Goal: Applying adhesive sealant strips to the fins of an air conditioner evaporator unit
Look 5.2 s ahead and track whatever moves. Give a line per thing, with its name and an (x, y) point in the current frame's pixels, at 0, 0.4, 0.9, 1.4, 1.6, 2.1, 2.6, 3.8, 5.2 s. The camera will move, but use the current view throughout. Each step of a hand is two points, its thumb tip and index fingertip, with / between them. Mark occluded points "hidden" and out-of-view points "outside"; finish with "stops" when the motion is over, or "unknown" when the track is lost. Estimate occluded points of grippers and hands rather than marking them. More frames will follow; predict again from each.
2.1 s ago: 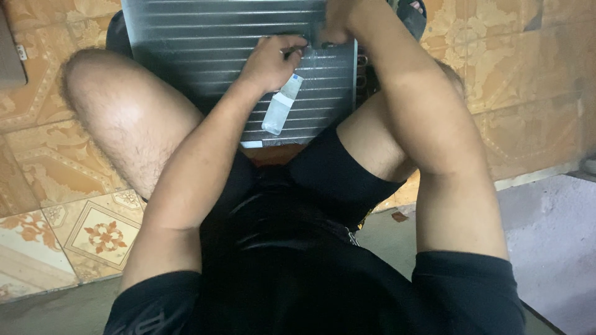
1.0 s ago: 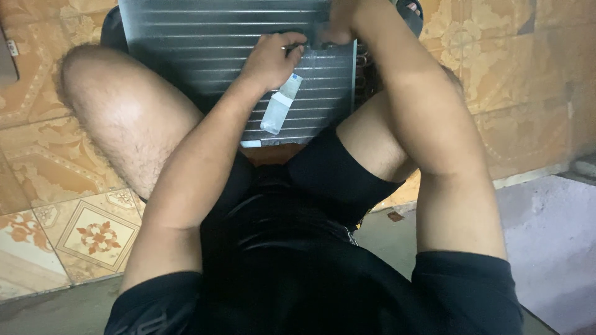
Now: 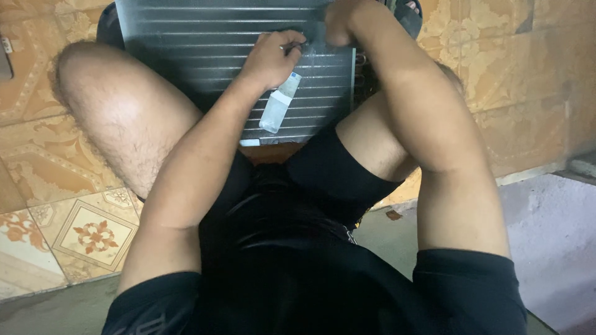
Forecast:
flat metal scraper blade: (316, 31) (317, 32) (317, 32) (318, 33) (318, 33) (318, 31) (318, 32) (318, 36) (330, 26)
long metal tweezers: (291, 46) (292, 46) (293, 45) (291, 42) (291, 42) (292, 43) (292, 43) (289, 49) (286, 84)
left hand: (294, 50)/(303, 41) (295, 51)/(304, 43) (296, 50)/(304, 41) (297, 43)/(302, 39) (297, 42)/(304, 40) (299, 45)/(304, 42) (297, 45)/(304, 42) (294, 52)/(307, 50) (286, 97)/(275, 104)
right hand: (343, 34)/(345, 42) (345, 36)/(344, 44) (344, 39)/(344, 43) (346, 36)/(344, 43) (348, 37)/(347, 44) (349, 35)/(346, 43) (349, 35)/(346, 42) (347, 40)/(346, 45) (451, 124)/(448, 125)

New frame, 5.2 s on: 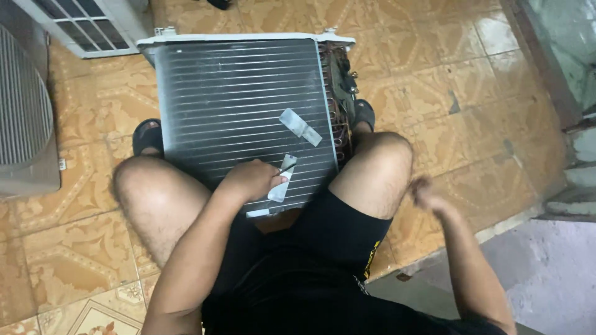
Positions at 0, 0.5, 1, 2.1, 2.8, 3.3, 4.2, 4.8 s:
plastic drink cup with straw in a clear bag: hidden hidden hidden (470, 153) (356, 291) (361, 280) (359, 275) (371, 269)
right hand: (415, 191)/(414, 192) (371, 267)/(374, 257) (372, 263)/(375, 245) (473, 189)/(465, 128) (391, 334)/(355, 325) (395, 328)/(353, 317) (394, 328)/(359, 321) (420, 294)/(370, 309)

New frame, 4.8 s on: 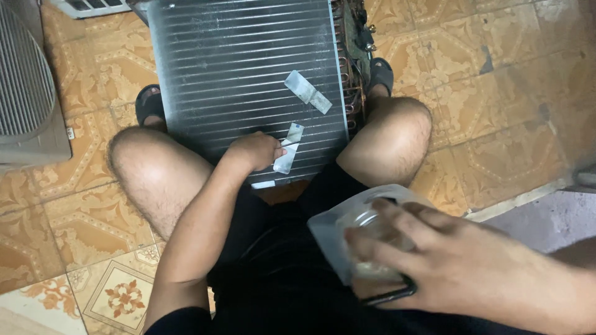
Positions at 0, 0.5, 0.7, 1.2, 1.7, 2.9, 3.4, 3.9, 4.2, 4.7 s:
plastic drink cup with straw in a clear bag: (371, 244) (464, 196) (463, 182) (415, 198) hidden hidden hidden hidden hidden hidden
left hand: (285, 150)/(276, 158) (286, 153)/(277, 159) (287, 153)/(277, 160) (283, 153)/(277, 158) (283, 155)/(275, 161) (281, 153)/(279, 155) (282, 151)/(277, 157) (283, 150)/(276, 158) (284, 148)/(274, 152) (272, 114)/(271, 113)
right hand: (424, 272)/(367, 286) (500, 238)/(445, 193) (486, 218)/(447, 176) (407, 216)/(410, 192) (369, 203)/(373, 195) (365, 217)/(364, 208) (366, 244)/(365, 234) (431, 170)/(434, 171) (367, 75)/(367, 61) (303, 109)/(312, 86)

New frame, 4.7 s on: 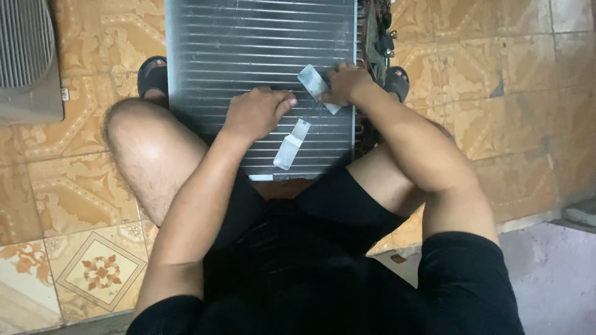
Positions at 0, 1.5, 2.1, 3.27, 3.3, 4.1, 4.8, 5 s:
flat metal scraper blade: (319, 88) (325, 82) (321, 95) (329, 99) (330, 98) (348, 103) (349, 108) (349, 108)
long metal tweezers: hidden (301, 114) (303, 111) (286, 122) (286, 121) (292, 82) (293, 81) (293, 92)
left hand: (294, 101)/(290, 99) (303, 114)/(307, 110) (308, 111)/(307, 111) (298, 109)/(302, 102) (299, 110)/(301, 104) (305, 132)/(304, 84) (299, 133)/(304, 97) (305, 134)/(302, 100)
right hand: (320, 98)/(332, 75) (345, 86)/(335, 73) (340, 110)/(338, 96) (349, 109)/(350, 100) (351, 110)/(347, 99) (366, 118)/(365, 106) (363, 119)/(369, 115) (361, 118)/(362, 109)

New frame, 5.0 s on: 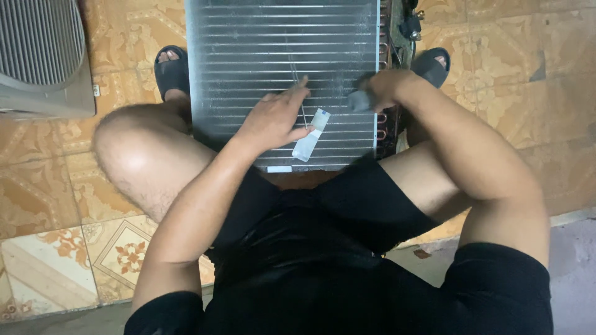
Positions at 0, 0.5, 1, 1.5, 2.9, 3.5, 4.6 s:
flat metal scraper blade: (360, 99) (346, 78) (336, 93) (332, 96) stops
long metal tweezers: (297, 84) hidden hidden hidden hidden hidden (303, 116)
left hand: (310, 127)/(307, 92) (316, 110)/(305, 114) (302, 112)/(302, 91) (301, 106)/(295, 96) (310, 124)/(314, 107) (311, 123)/(316, 108) (314, 110)/(321, 108)
right hand: (373, 110)/(375, 99) (361, 98)/(349, 74) (351, 108)/(359, 98) (353, 108)/(353, 96) (352, 99)/(355, 89) stops

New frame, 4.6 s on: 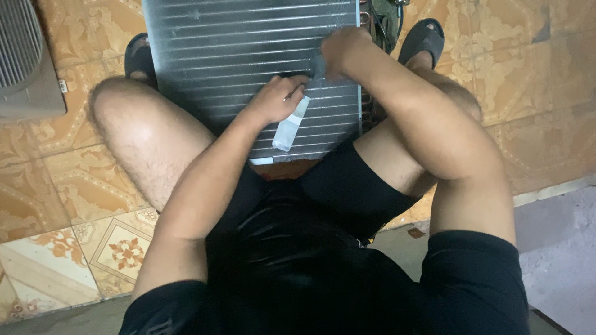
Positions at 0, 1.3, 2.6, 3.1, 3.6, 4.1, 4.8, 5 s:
right hand: (339, 73)/(344, 63) (347, 74)/(347, 61) (340, 73)/(343, 53) (341, 70)/(341, 50) (341, 69)/(343, 55) (340, 74)/(344, 60) stops

